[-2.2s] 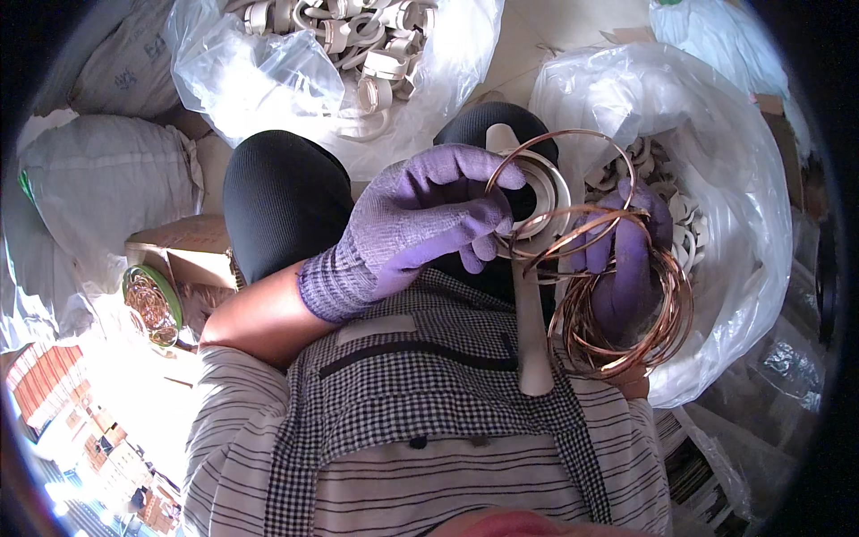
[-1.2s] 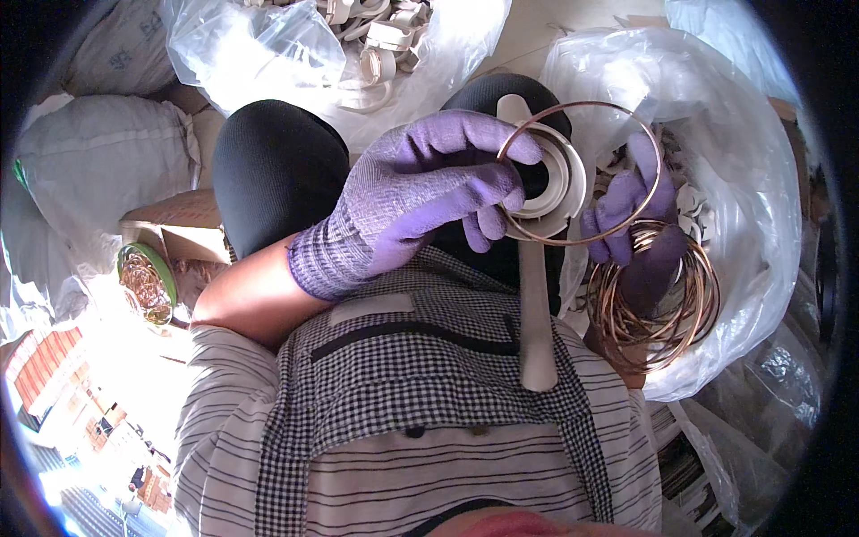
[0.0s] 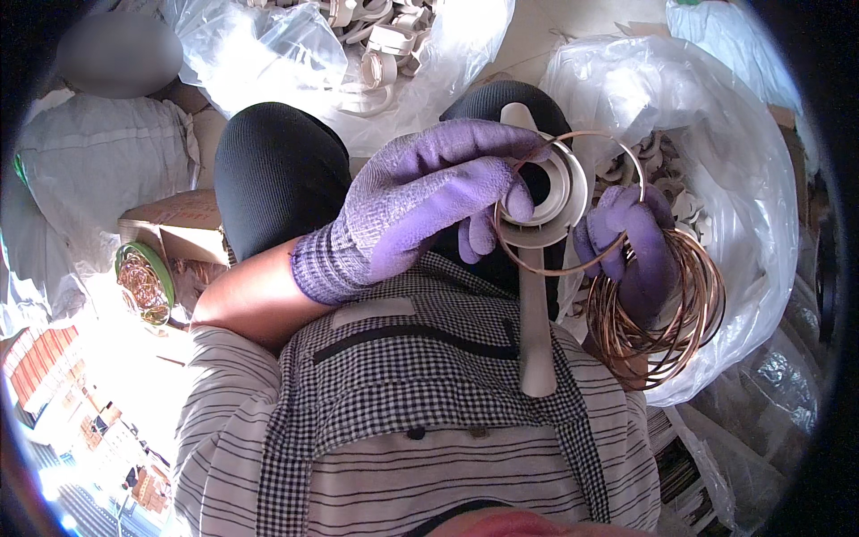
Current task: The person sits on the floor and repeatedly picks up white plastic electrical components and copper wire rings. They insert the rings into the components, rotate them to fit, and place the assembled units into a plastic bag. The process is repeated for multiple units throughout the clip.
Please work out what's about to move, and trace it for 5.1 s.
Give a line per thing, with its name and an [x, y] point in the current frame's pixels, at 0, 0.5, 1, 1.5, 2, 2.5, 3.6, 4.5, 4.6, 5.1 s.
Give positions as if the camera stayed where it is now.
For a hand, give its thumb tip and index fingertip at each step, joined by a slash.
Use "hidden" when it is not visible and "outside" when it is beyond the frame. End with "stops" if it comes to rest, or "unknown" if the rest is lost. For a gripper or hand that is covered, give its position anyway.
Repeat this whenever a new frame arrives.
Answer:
bunch of copper rings: [658, 309] [667, 298] [594, 279] [594, 268] [602, 273] [602, 274] [605, 254] [559, 286] [550, 288] [595, 279]
white plastic component with handle: [540, 195] [537, 197] [527, 193] [525, 190] [521, 193] [534, 198] [540, 196] [508, 202] [506, 198] [582, 191]
single copper ring: [569, 203] [544, 246] [530, 200] [526, 186] [514, 183] [525, 190] [539, 191] [515, 193] [518, 191] [583, 170]
left hand: [480, 161]/[523, 145] [509, 189]/[538, 152] [481, 165]/[491, 132] [478, 168]/[497, 127] [464, 168]/[491, 131] [488, 250]/[498, 127] [496, 238]/[540, 125] [466, 171]/[485, 122] [472, 172]/[504, 136] [541, 247]/[542, 134]
right hand: [632, 202]/[616, 224] [594, 212]/[583, 217] [556, 194]/[575, 147] [576, 181]/[576, 150] [564, 197]/[569, 161] [551, 237]/[569, 159] [568, 207]/[560, 135] [537, 227]/[580, 158] [546, 217]/[586, 154] [587, 161]/[583, 122]

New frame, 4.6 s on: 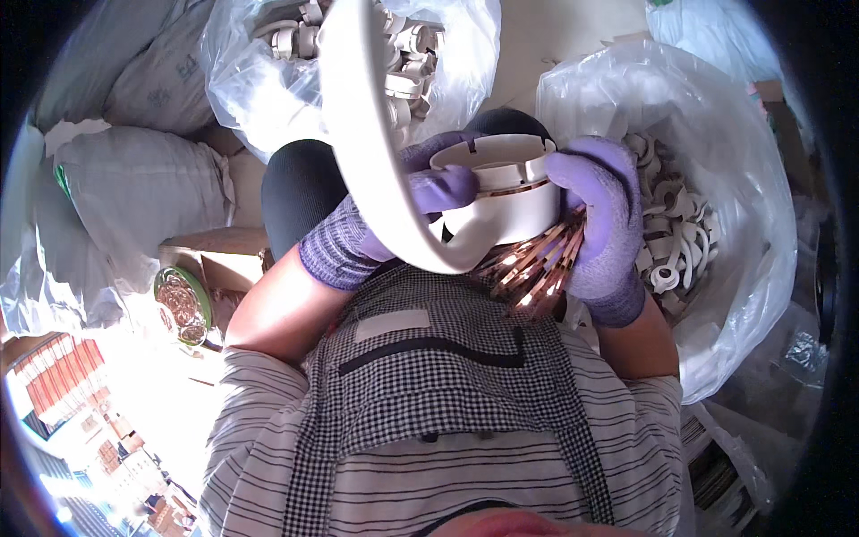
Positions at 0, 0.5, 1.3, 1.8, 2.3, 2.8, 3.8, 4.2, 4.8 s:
bunch of copper rings: [540, 266] [594, 271] [575, 264] [612, 276] [594, 255] [636, 286] [661, 287] [652, 345] [627, 206]
white plastic component with handle: [494, 196] [563, 189] [550, 184] [601, 190] [568, 169] [299, 54] [338, 28] stops
single copper ring: [502, 189] [558, 170] [554, 169] [598, 183] [560, 150] hidden hidden hidden hidden
white plastic component with handle: hidden hidden hidden hidden hidden hidden [632, 248] [572, 169] [540, 175]
left hand: [460, 173]/[491, 152] [524, 229]/[500, 136] [505, 221]/[514, 152] [554, 248]/[532, 158] [528, 213]/[496, 154] [270, 56]/[287, 52] [340, 68]/[354, 60] [544, 215]/[538, 100] [532, 233]/[539, 148]
right hand: [531, 211]/[547, 151] [569, 167]/[564, 136] [591, 174]/[576, 149] [569, 179]/[552, 164] [541, 175]/[542, 167] [610, 237]/[607, 220] [671, 258]/[671, 253] [625, 281]/[595, 244] [601, 120]/[587, 107]

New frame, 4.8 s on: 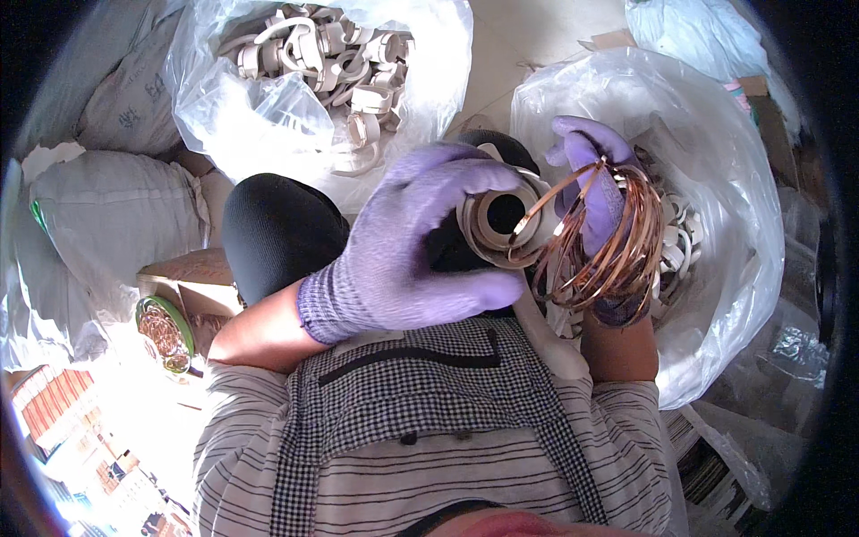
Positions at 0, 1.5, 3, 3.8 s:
bunch of copper rings: [604, 235] [591, 306] [582, 301] [567, 290]
single copper ring: hidden [481, 281] [513, 229] [501, 226]
left hand: [499, 279]/[506, 188] [496, 229]/[508, 219] [468, 202]/[483, 166] [460, 225]/[484, 177]
right hand: [577, 144]/[562, 127] [512, 250]/[514, 210] [545, 235]/[548, 210] [531, 264]/[539, 196]

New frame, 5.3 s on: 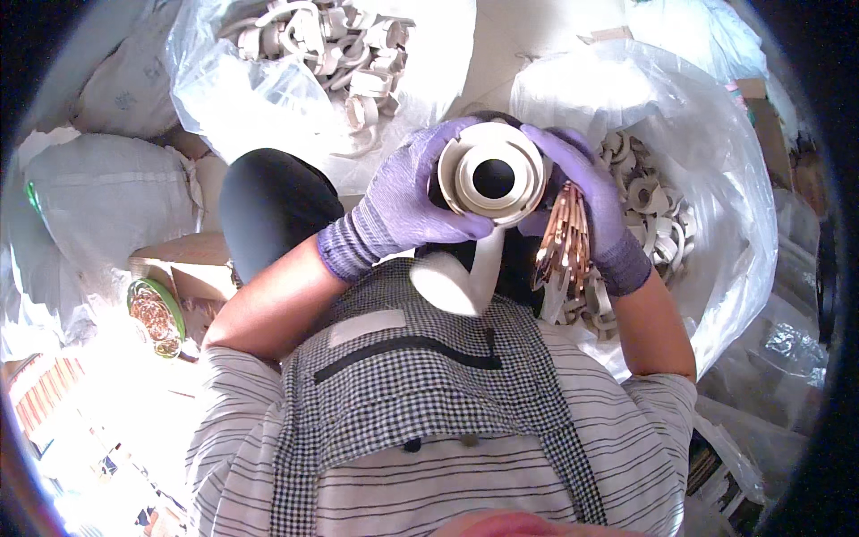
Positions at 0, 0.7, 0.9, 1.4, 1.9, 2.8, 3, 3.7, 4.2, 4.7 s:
bunch of copper rings: [564, 239] [506, 261] [573, 255] [582, 249] [613, 290] [594, 214] [564, 214] [560, 213] [539, 241] [673, 281]
white plastic component with handle: [491, 180] [475, 213] [366, 80] [339, 32] hidden hidden hidden hidden hidden hidden
single copper ring: [491, 175] [482, 193] hidden hidden hidden hidden hidden hidden hidden hidden
white plastic component with handle: hidden hidden hidden hidden [570, 249] [506, 178] [503, 183] [506, 178] stops
left hand: [490, 232]/[487, 130] [437, 178]/[438, 130] [380, 110]/[363, 61] [320, 32]/[334, 51] [349, 55]/[371, 55] [480, 153]/[490, 110] [494, 170]/[505, 139] [502, 216]/[503, 196] [472, 175]/[487, 173] [457, 159]/[478, 161]
right hand: [517, 223]/[531, 131] [496, 221]/[526, 171] [557, 218]/[579, 181] [591, 245]/[594, 247] [596, 268]/[607, 250] [607, 164]/[578, 141] [605, 162]/[569, 131] [596, 153]/[562, 125] [562, 207]/[576, 166] [708, 192]/[699, 191]

